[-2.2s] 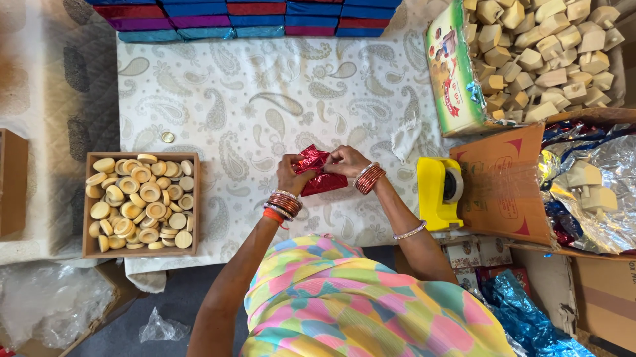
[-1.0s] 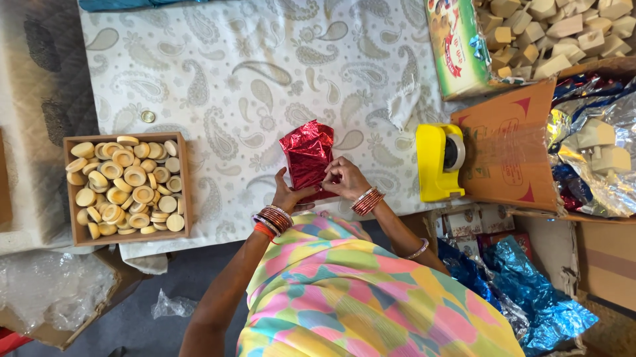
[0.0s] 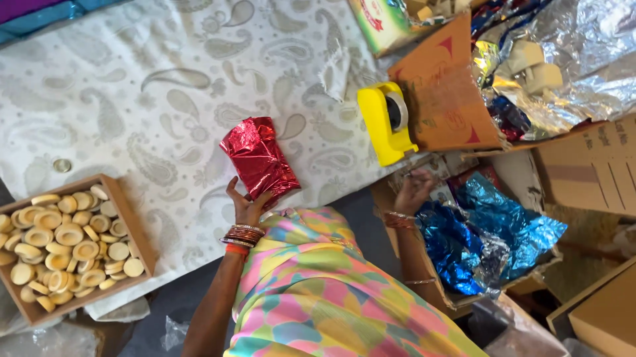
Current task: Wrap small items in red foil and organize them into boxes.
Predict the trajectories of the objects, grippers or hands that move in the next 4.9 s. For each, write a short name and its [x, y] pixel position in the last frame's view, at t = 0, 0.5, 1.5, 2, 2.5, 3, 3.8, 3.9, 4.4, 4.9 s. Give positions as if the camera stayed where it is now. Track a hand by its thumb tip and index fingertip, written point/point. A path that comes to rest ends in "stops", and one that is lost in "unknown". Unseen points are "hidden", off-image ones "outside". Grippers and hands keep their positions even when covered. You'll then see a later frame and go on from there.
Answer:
small box wrapped in red foil: [260, 161] [261, 142] stops
left hand: [269, 193]/[237, 177] [271, 178]/[241, 160] [268, 177]/[242, 161] [268, 178]/[241, 161] [268, 178]/[242, 161] [269, 177]/[241, 161] [272, 178]/[243, 164] [272, 177]/[242, 164] [274, 176]/[246, 164] [277, 176]/[247, 164]
right hand: [407, 176]/[418, 170] [427, 153]/[421, 141] [419, 156]/[418, 143] [417, 160]/[429, 145] [414, 158]/[427, 146] [415, 156]/[431, 149] [401, 174]/[407, 165] [396, 179]/[407, 173] [310, 188]/[309, 183] [280, 179]/[269, 161]

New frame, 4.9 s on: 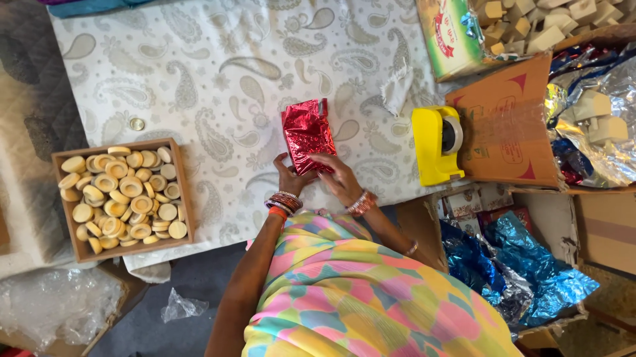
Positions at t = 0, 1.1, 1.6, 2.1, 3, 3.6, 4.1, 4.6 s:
right hand: [322, 173]/[316, 154] [284, 146]/[280, 112] [326, 172]/[322, 170] [323, 171]/[320, 168] [319, 174]/[320, 167] [321, 174]/[320, 165] [321, 173]/[320, 164] [319, 166]/[339, 137]

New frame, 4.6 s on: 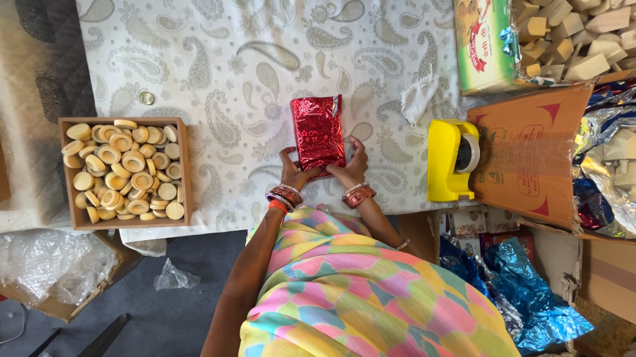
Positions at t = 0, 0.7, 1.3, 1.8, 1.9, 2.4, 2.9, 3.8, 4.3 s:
small box wrapped in red foil: [318, 136] [317, 132] [315, 115] [299, 123] [313, 120] [314, 124] [308, 124] [310, 128] [308, 130]
left hand: [319, 169]/[294, 148] [319, 167]/[299, 147] [322, 159]/[300, 136] [287, 153]/[275, 134] [278, 142]/[261, 120] [292, 139]/[287, 112] [291, 137]/[280, 112] [297, 144]/[284, 118] [294, 141]/[282, 121]
right hand: [328, 165]/[353, 137] [326, 166]/[336, 148] [290, 144]/[324, 125] [309, 147]/[324, 123] [318, 146]/[335, 121] [327, 139]/[352, 100] [335, 140]/[320, 122] [342, 141]/[333, 137] [317, 164]/[322, 138]

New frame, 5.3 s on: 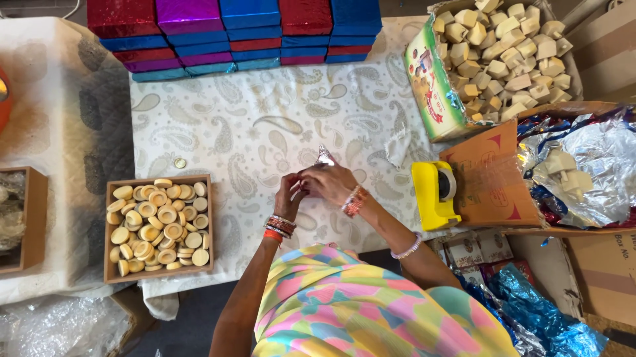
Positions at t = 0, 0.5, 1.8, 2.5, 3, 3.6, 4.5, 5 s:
left hand: [306, 191]/[298, 175] [308, 191]/[298, 175] [308, 196]/[312, 184] [313, 193]/[309, 171] [310, 193]/[311, 178] [313, 193]/[322, 176] stops
right hand: [312, 182]/[305, 176] [343, 203]/[352, 182] [353, 183]/[351, 168] [312, 182]/[319, 180] [375, 170]/[378, 162] [343, 195]/[352, 175] [331, 198]/[329, 178] [333, 197]/[326, 180]

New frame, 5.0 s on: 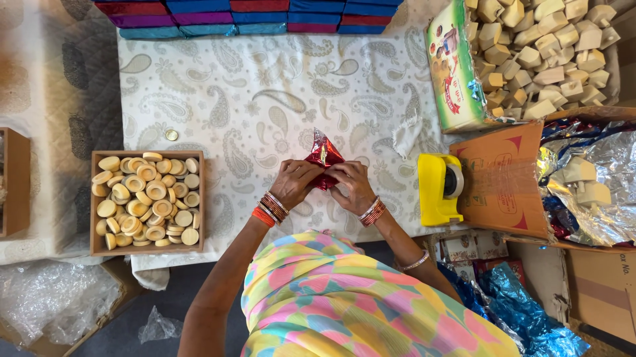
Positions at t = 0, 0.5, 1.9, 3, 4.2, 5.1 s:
left hand: [315, 185]/[323, 168] [312, 183]/[325, 171] [313, 184]/[324, 178] [315, 184]/[326, 175] [316, 184]/[327, 175] [320, 177]/[315, 156]
right hand: [332, 190]/[327, 172] [345, 182]/[340, 156] [321, 160]/[317, 163] [329, 173]/[339, 139] [328, 171]/[322, 165] [332, 175]/[325, 169]

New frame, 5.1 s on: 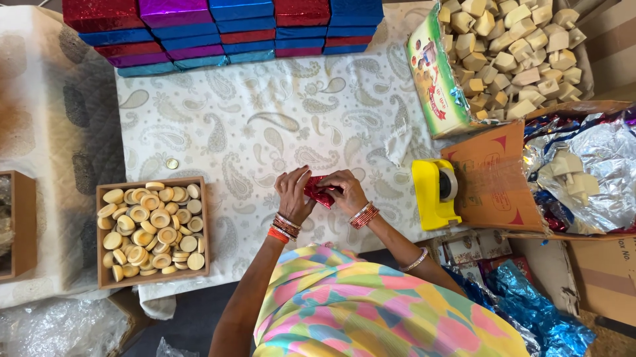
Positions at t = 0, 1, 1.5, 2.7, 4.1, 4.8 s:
left hand: [316, 193]/[309, 173] [311, 196]/[313, 185] [311, 196]/[312, 182] [312, 197]/[314, 181] [311, 196]/[314, 187] [318, 206]/[313, 198]
right hand: [328, 190]/[321, 184] [348, 186]/[338, 171] [336, 188]/[331, 180] [336, 182]/[331, 168] [334, 207]/[325, 194] [330, 199]/[326, 195]

